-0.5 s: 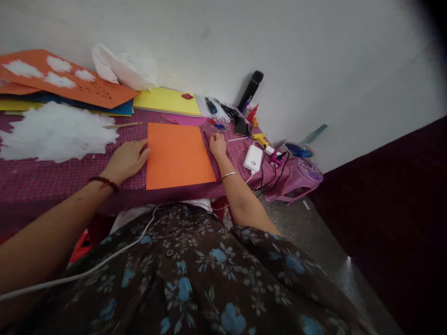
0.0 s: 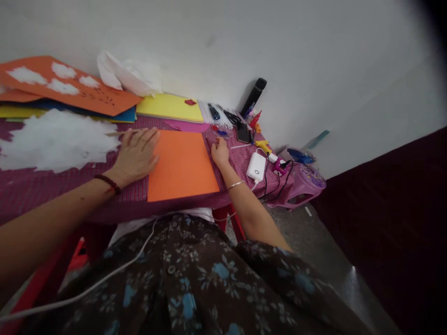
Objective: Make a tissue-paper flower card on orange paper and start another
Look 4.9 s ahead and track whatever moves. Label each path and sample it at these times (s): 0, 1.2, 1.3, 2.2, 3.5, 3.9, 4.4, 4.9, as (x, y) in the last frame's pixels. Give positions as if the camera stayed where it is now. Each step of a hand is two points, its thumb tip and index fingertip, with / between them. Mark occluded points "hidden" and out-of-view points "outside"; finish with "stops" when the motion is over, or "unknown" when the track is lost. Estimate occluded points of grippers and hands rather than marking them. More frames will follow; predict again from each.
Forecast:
yellow hot glue gun: (264, 146) (263, 140) (263, 141) (284, 117) (261, 118) (198, 139) (193, 148) (192, 145)
left hand: (160, 152)/(159, 130) (198, 175)/(206, 170) (198, 174)/(206, 170) (198, 175)/(205, 170) (179, 182)/(182, 180) (185, 188)/(195, 180) stops
right hand: (216, 143)/(216, 138) (262, 140)/(267, 141) (260, 143)/(265, 144) (275, 121)/(268, 122) (244, 122)/(244, 124) (189, 140)/(191, 143) (184, 147)/(192, 153) (183, 146)/(192, 152)

